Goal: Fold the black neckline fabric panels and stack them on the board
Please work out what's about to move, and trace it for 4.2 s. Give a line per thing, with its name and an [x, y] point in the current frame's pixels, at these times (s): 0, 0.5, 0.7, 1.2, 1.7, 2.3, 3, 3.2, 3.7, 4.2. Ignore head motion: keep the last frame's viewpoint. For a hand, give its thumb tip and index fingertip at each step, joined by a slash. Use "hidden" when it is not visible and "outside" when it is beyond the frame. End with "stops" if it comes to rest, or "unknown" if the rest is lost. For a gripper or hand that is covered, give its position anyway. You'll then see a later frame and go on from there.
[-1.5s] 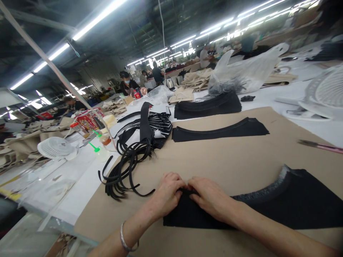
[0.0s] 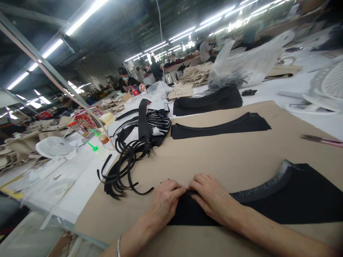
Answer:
black neckline fabric panel: [252, 204] [255, 202] [258, 202] [258, 206] [256, 206] [256, 203] [245, 223] [246, 224] stops
left hand: [180, 192]/[189, 193] [183, 194]/[189, 190] [186, 194]/[197, 191] [189, 200]/[199, 195] [186, 207]/[198, 194] [177, 200]/[184, 188] [204, 207]/[213, 200] [203, 209]/[213, 204] [207, 209]/[220, 208] [209, 214]/[225, 206]
right hand: [195, 195]/[190, 194] [197, 197]/[197, 194] [199, 196]/[199, 195] [205, 198]/[202, 204] [207, 202]/[201, 204] [207, 199]/[198, 200] [220, 205]/[213, 196] [222, 209]/[217, 200] [228, 208]/[224, 209] [234, 208]/[233, 211]

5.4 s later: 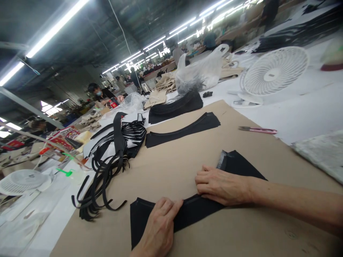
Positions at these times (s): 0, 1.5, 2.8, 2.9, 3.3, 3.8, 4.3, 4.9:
black neckline fabric panel: [200, 208] [205, 217] [218, 219] [220, 219] [223, 219] [226, 221] [194, 223] [195, 221]
left hand: [170, 215]/[185, 200] [182, 215]/[200, 208] [211, 219]/[214, 201] [211, 220]/[215, 202] [214, 215]/[215, 200] [213, 209]/[219, 195] [218, 213]/[227, 197] [217, 211]/[230, 194]
right hand: [203, 195]/[207, 198] [215, 209]/[215, 198] [224, 200]/[222, 204] [225, 200]/[226, 205] [227, 204]/[229, 207] [231, 205]/[222, 197] [238, 197]/[240, 200] [245, 191]/[247, 193]

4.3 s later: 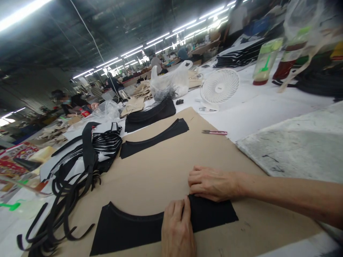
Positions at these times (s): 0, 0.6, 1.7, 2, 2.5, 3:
black neckline fabric panel: [160, 230] [161, 227] [167, 223] [169, 221] [168, 222] [162, 231]
left hand: [182, 214]/[189, 197] [183, 212]/[193, 193] [190, 203]/[200, 186] [193, 200]/[203, 182] [196, 201]/[202, 182] [195, 210]/[200, 188]
right hand: [197, 195]/[199, 197] [202, 188]/[204, 189] [209, 180]/[207, 184] [215, 179]/[207, 182] [220, 173]/[206, 176] [218, 179]/[202, 180]

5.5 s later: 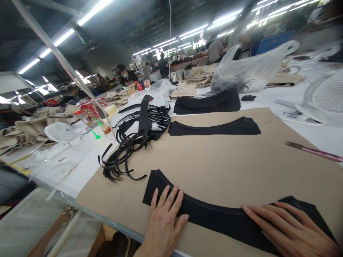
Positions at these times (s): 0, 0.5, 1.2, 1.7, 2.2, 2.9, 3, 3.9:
black neckline fabric panel: [222, 220] [223, 219] [217, 215] [233, 219] [259, 233] [259, 238] [260, 240] [265, 245]

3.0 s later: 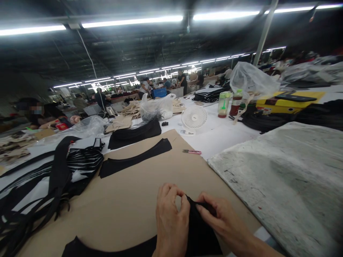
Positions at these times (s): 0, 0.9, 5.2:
black neckline fabric panel: [142, 251] [146, 252] [166, 195]
left hand: [181, 196]/[186, 200] [201, 202]/[201, 211] [117, 216]/[120, 212]
right hand: [196, 206]/[197, 214] [203, 206]/[203, 211] [181, 187]/[173, 189]

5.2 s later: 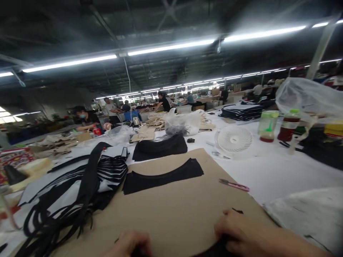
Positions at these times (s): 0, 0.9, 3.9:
black neckline fabric panel: [212, 252] [166, 178] hidden
left hand: outside/[147, 256] [151, 179]/[149, 175] unknown
right hand: [237, 249]/[221, 244] [186, 167]/[180, 167] unknown

